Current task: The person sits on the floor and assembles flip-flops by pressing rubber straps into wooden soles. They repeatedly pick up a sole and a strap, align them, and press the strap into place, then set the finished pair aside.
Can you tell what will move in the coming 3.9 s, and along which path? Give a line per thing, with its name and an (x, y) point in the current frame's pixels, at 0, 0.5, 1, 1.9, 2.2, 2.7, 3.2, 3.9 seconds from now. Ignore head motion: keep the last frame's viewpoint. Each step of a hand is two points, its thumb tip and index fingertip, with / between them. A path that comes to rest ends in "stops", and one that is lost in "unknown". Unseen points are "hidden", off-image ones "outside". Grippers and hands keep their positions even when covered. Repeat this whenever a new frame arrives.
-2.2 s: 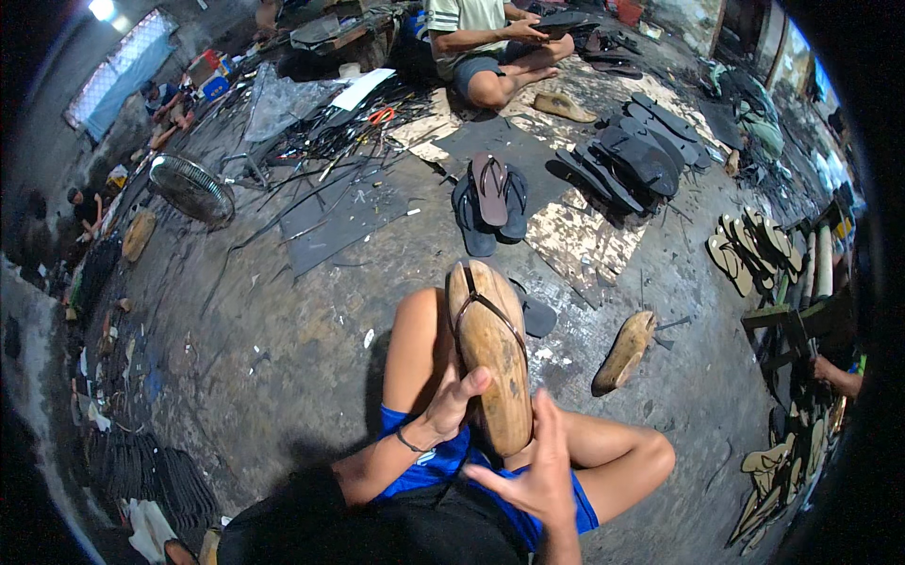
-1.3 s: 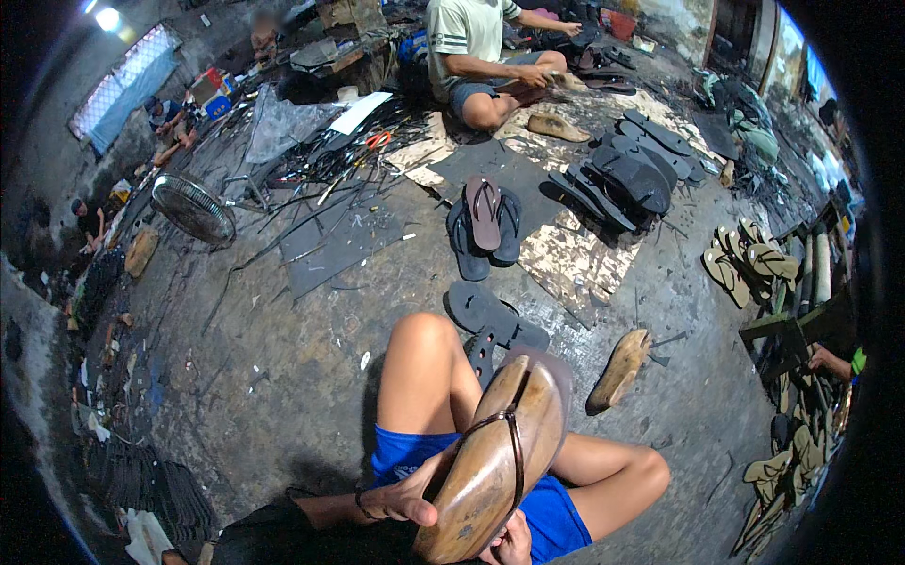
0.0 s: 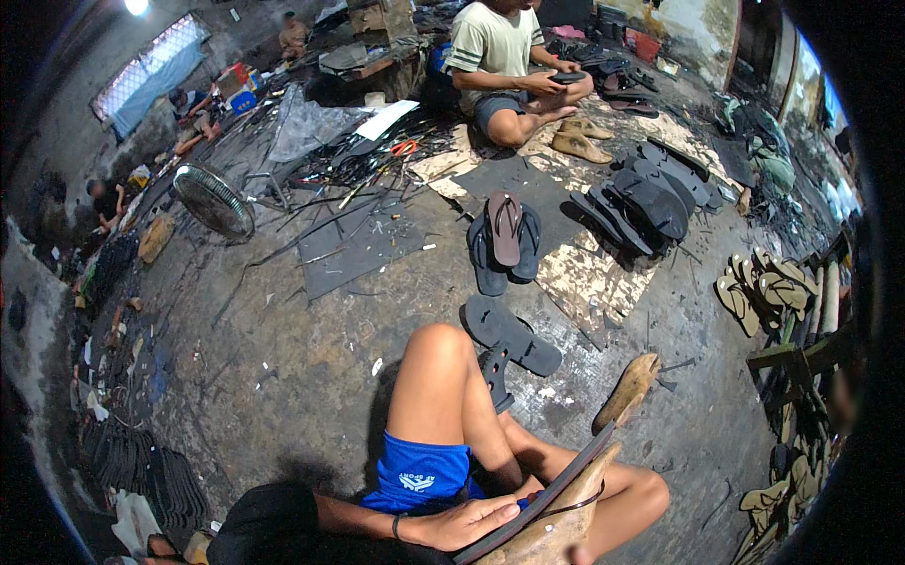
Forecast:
wooden shoe last: (563, 523) (564, 519) (555, 493) (534, 437) (603, 399) (589, 393) stops
brown flip-flop: (537, 501) (547, 490) (519, 431) (474, 342) (515, 400) (534, 373) (435, 244) (435, 244)
left hand: (518, 507)/(517, 522) (491, 521)/(486, 539) (483, 471)/(501, 419) (461, 297)/(521, 303) (502, 344)/(568, 358) (535, 392)/(536, 372) (528, 280)/(525, 267) (566, 308)/(567, 291)
right hand: (564, 547)/(538, 522) (565, 540)/(546, 512) (487, 468)/(529, 428) (547, 482)/(565, 454) (599, 415)/(621, 404) (583, 362)/(603, 341) (604, 313)/(601, 316) (622, 288)/(615, 295)

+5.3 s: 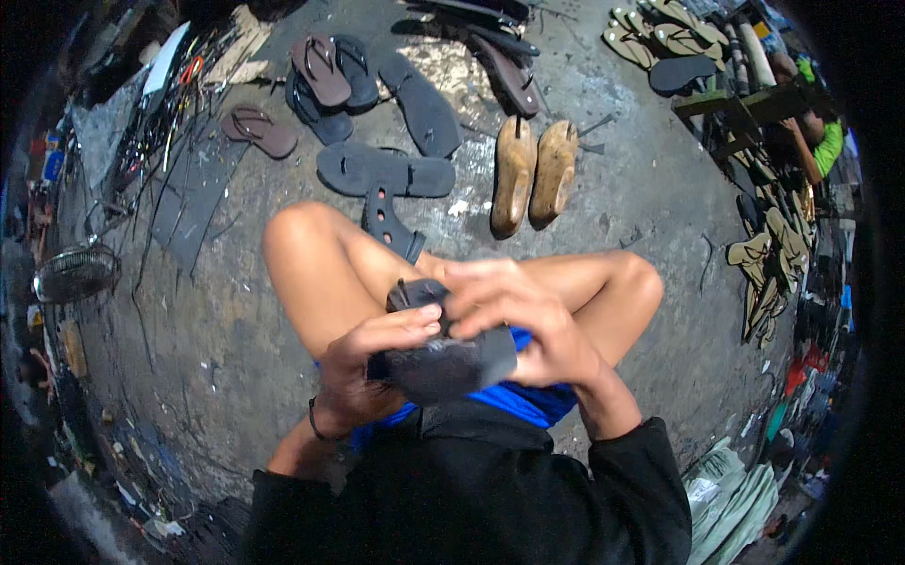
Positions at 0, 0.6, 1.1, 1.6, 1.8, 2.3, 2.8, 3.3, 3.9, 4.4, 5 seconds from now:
wooden shoe last: (513, 175) (532, 200) (414, 319) (391, 274) (399, 240) (386, 274) (405, 323) (428, 358) (404, 362) (396, 370) (429, 301)
brown flip-flop: (441, 346) (420, 305) (364, 230) (355, 257) (397, 188) (400, 209) (448, 283) (479, 306) (460, 316) (455, 329) (489, 250)
left hand: (425, 372)/(423, 328) (424, 308)/(450, 272) (331, 281)/(402, 244) (335, 270)/(399, 236) (366, 270)/(390, 227) (328, 305)/(390, 236) unknown
right hand: (477, 374)/(462, 333) (556, 239)/(543, 215) (451, 400)/(472, 329) (409, 339)/(436, 281) (421, 325)/(457, 264) (435, 384)/(467, 269) (476, 360)/(448, 351) (471, 408)/(447, 366) (475, 393)/(448, 392) (471, 408)/(459, 415) (485, 348)/(470, 322)

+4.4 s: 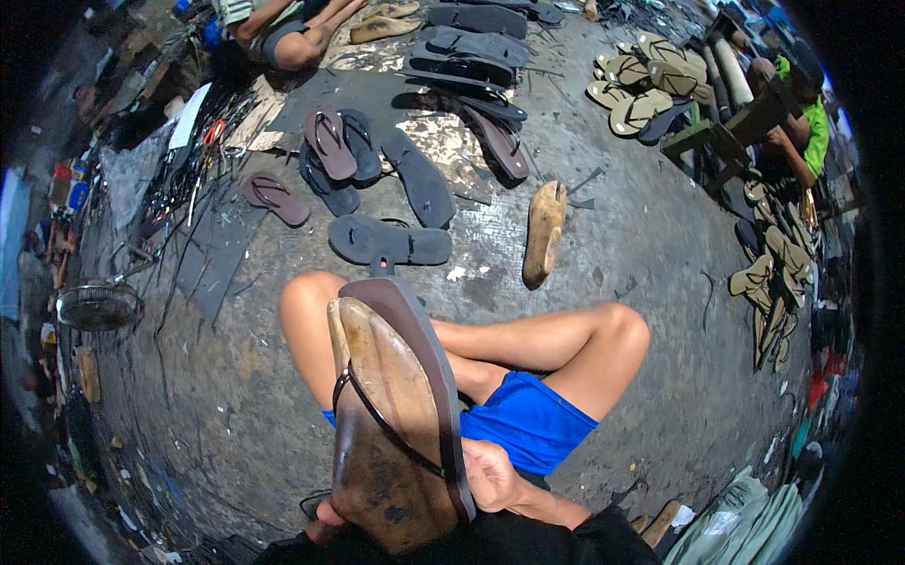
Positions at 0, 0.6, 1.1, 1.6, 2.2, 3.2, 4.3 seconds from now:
wooden shoe last: (386, 424) (415, 365) (474, 362) (537, 443) (535, 442) hidden (489, 253)
brown flip-flop: (438, 388) (466, 318) (435, 327) (504, 414) (510, 400) (441, 332) (431, 325)
right hand: (453, 457)/(444, 465) (465, 404)/(454, 383) (490, 467)/(480, 349) (590, 460)/(538, 409) (598, 476)/(541, 415) (414, 401)/(452, 334) (492, 260)/(505, 220)

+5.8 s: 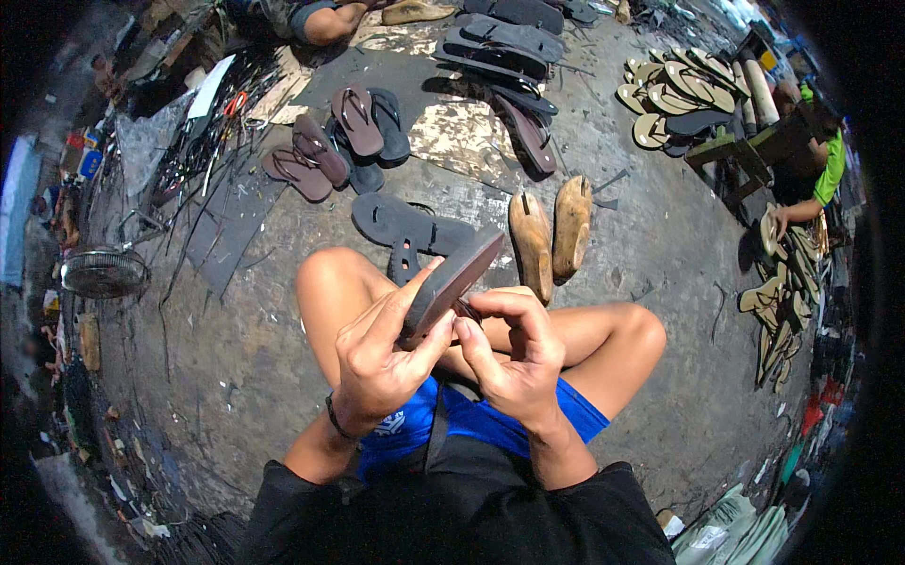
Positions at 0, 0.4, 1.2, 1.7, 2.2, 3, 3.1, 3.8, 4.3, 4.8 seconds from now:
brown flip-flop: (452, 282) (466, 333) (438, 394) (418, 305) (438, 278) (443, 274) (442, 274) (466, 251) (496, 247) (472, 246)
left hand: (441, 316)/(434, 267) (448, 357)/(443, 302) (417, 453)/(441, 422) (412, 315)/(387, 288) (440, 299)/(394, 249) (404, 287)/(389, 246) (407, 283)/(391, 245) (411, 285)/(447, 275) (387, 281)/(410, 268) (429, 288)/(396, 235)
right hand: (459, 325)/(474, 304) (459, 371)/(495, 347) (492, 447)/(459, 416) (466, 362)/(474, 276) (467, 312)/(487, 274) (487, 282)/(487, 268) (488, 279)/(486, 266) (503, 266)/(476, 257) (528, 266)/(483, 248) (501, 268)/(501, 247)

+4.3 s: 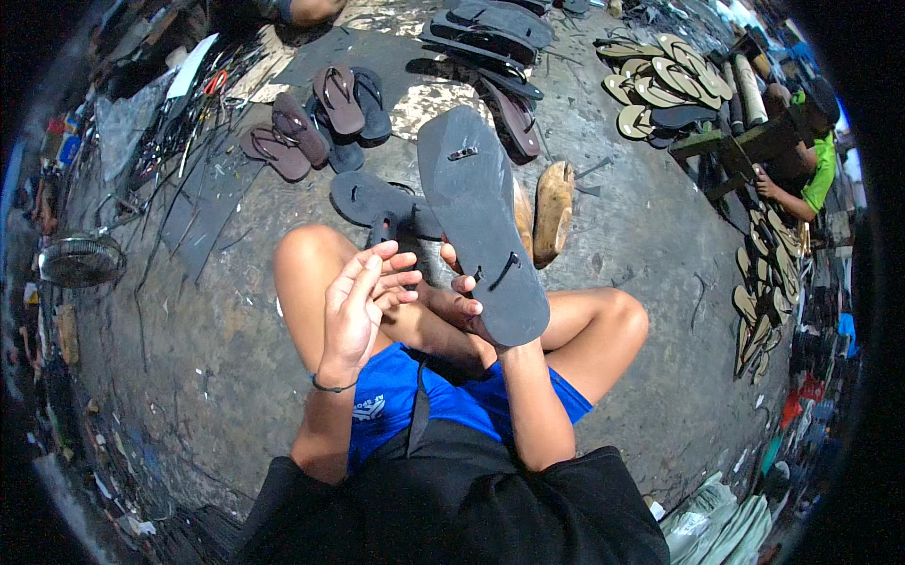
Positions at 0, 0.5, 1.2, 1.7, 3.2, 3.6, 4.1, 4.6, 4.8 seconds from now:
brown flip-flop: (481, 226) (455, 224) (448, 278) (420, 234) (419, 226) (435, 253) (444, 255) (427, 228) (427, 228)
left hand: (367, 259)/(391, 246) (413, 265)/(378, 212) (423, 276)/(405, 230) (433, 292)/(400, 238) (407, 264)/(392, 223) (446, 294)/(400, 218) unknown
right hand: (512, 246)/(467, 227) (485, 247)/(485, 227) (468, 224)/(466, 208) (461, 271)/(468, 260) (471, 311)/(478, 260) (488, 300)/(457, 284) (489, 324)/(455, 303) (460, 323)/(451, 293) (459, 329)/(445, 298)

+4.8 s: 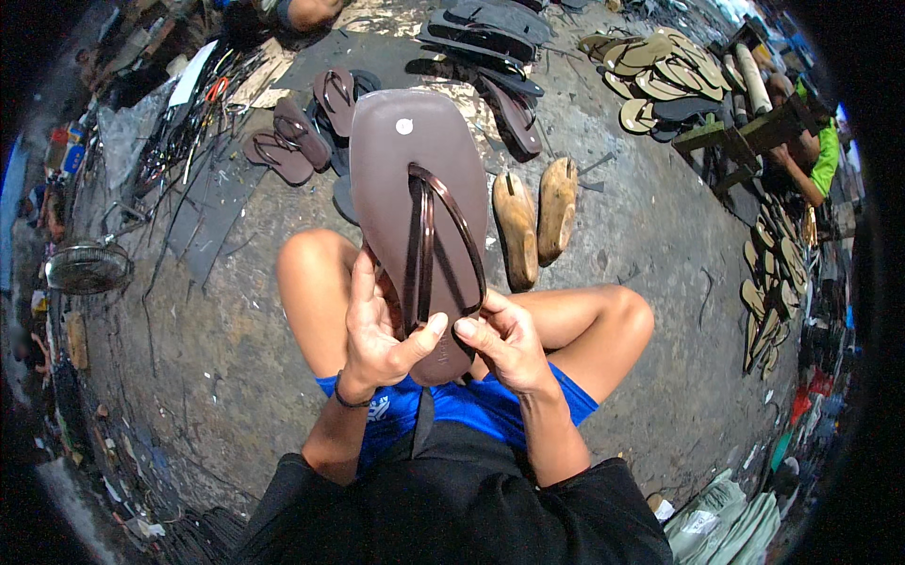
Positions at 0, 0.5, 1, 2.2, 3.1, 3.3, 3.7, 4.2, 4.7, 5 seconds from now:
brown flip-flop: (424, 229) (428, 252) (454, 265) (461, 229) (395, 297) (454, 241) (461, 266) (472, 277) (473, 302) (481, 323)
left hand: (441, 322)/(377, 226) (439, 296)/(398, 232) (420, 305)/(435, 294) (453, 322)/(443, 287) (443, 361)/(440, 332) (456, 331)/(449, 293) (443, 276)/(426, 245) (426, 294)/(427, 269) (459, 321)/(448, 291) (475, 343)/(461, 312)
right hand: (459, 329)/(446, 299) (454, 314)/(441, 295) (475, 308)/(467, 292) (478, 313)/(482, 287) (468, 362)/(468, 344) (467, 319)/(478, 284) (468, 293)/(510, 251) (506, 258)/(517, 214) (494, 271)/(517, 211) (483, 256)/(505, 228)

